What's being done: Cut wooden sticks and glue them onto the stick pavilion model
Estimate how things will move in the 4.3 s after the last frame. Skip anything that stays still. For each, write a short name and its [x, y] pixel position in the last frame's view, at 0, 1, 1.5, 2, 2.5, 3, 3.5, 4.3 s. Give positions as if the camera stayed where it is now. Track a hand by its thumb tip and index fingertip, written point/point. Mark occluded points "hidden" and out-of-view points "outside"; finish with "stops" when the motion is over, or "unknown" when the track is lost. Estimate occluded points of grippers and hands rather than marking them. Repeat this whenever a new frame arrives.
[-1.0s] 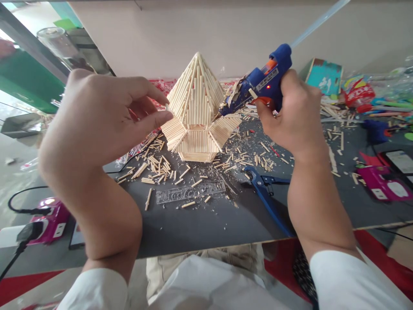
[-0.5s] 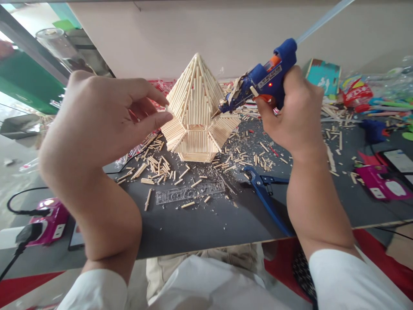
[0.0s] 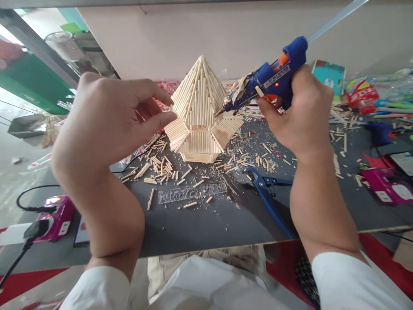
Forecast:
blue hot glue gun with orange trigger: [274, 78] [275, 139] [276, 140] [277, 143] [279, 146] stops
left hand: [171, 111]/[167, 110] [193, 124]/[195, 122] [219, 133]/[216, 121] [220, 131]/[216, 117] [192, 94]/[185, 90] [187, 98]/[182, 97] [182, 105]/[181, 102] [185, 110]/[181, 110]
right hand: [259, 101]/[271, 82] [260, 133]/[278, 134] [219, 135]/[216, 131] [219, 134]/[214, 128] [222, 126]/[217, 124] [219, 125]/[215, 124] [221, 125]/[217, 120] [218, 128]/[212, 126]

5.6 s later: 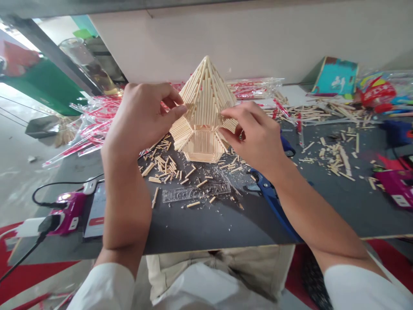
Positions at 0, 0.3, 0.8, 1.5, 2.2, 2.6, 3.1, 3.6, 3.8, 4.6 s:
left hand: [187, 110]/[182, 109] [178, 108]/[172, 107] [178, 142]/[175, 143] [189, 160]/[186, 153] [186, 156]/[185, 157] [186, 156]/[184, 157] [192, 162]/[193, 161] [215, 159]/[212, 157] [209, 170]/[213, 167] outside
right hand: [224, 128]/[221, 119] [243, 119]/[239, 118] [255, 142]/[263, 151] [244, 149]/[252, 156] [236, 159]/[244, 162] [221, 170]/[211, 161] [229, 162]/[225, 161] [228, 164]/[225, 165] [231, 162]/[227, 163] [224, 164]/[225, 145]

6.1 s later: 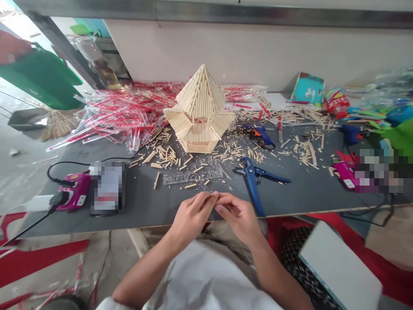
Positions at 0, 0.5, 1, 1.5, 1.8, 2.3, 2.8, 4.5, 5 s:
left hand: [209, 203]/[218, 194] [121, 101]/[117, 97] unknown
right hand: [218, 207]/[215, 206] [223, 199]/[222, 200] [225, 197]/[230, 203] [225, 199]/[236, 214] [223, 201]/[233, 216] [223, 202]/[233, 217] [223, 202]/[234, 215] stops

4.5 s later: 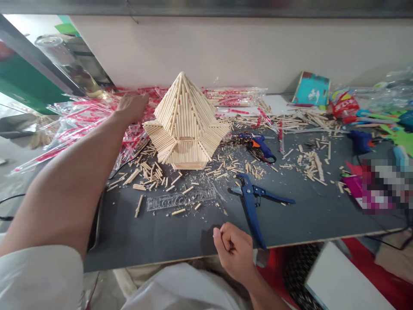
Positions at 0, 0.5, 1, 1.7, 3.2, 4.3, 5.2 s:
bunch of wooden chopsticks: hidden [121, 60] outside [251, 234] [261, 227] [246, 254] [226, 260]
right hand: [217, 232]/[230, 249] [214, 232]/[228, 251] [217, 240]/[231, 263] unknown

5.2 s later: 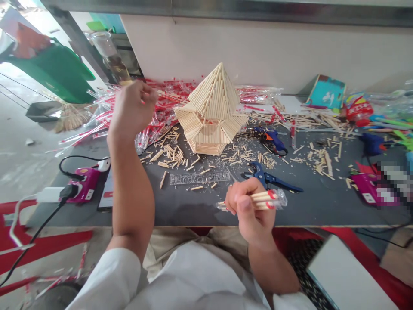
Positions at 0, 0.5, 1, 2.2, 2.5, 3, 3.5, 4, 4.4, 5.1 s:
bunch of wooden chopsticks: [253, 201] [236, 209] [237, 202] [220, 197] [219, 188] [220, 180] [218, 187] [211, 200] [201, 187] [208, 183]
red and clear plastic chopstick wrappers: hidden hidden hidden hidden hidden hidden hidden hidden [285, 183] [202, 200]
left hand: [154, 98]/[154, 99] [189, 147]/[178, 147] [178, 150]/[177, 156] [190, 183]/[192, 187] [173, 154]/[176, 146] [233, 182]/[231, 174] [214, 182]/[210, 179] [200, 196]/[194, 200] [180, 188]/[176, 194] [179, 183]/[178, 170]
right hand: [239, 198]/[237, 200] [224, 207]/[230, 219] [230, 198]/[235, 210] [207, 201]/[217, 212] [208, 194]/[215, 208] [209, 189]/[212, 203] [217, 195]/[232, 204] [226, 208]/[240, 213] [274, 188]/[276, 195] [212, 199]/[215, 201]

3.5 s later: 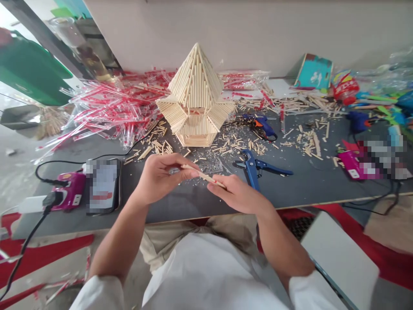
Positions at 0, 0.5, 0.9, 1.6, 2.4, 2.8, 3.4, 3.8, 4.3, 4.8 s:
bunch of wooden chopsticks: [206, 177] [202, 191] [191, 180] [200, 175] [200, 174] [200, 174] [201, 174] [200, 174] [208, 172] [206, 173]
red and clear plastic chopstick wrappers: hidden hidden [273, 167] [195, 192] [138, 141] hidden hidden hidden hidden hidden
left hand: [200, 173]/[197, 171] [190, 189]/[185, 194] [170, 183]/[168, 189] [168, 178]/[166, 165] [119, 149]/[120, 155] unknown
right hand: [207, 186]/[222, 193] [218, 197]/[232, 201] [263, 173]/[266, 179] [204, 190]/[207, 192] [209, 187]/[208, 174] [210, 185]/[212, 170] [215, 181]/[213, 173] [215, 181]/[214, 176] [221, 175]/[223, 166] [223, 174]/[223, 163]

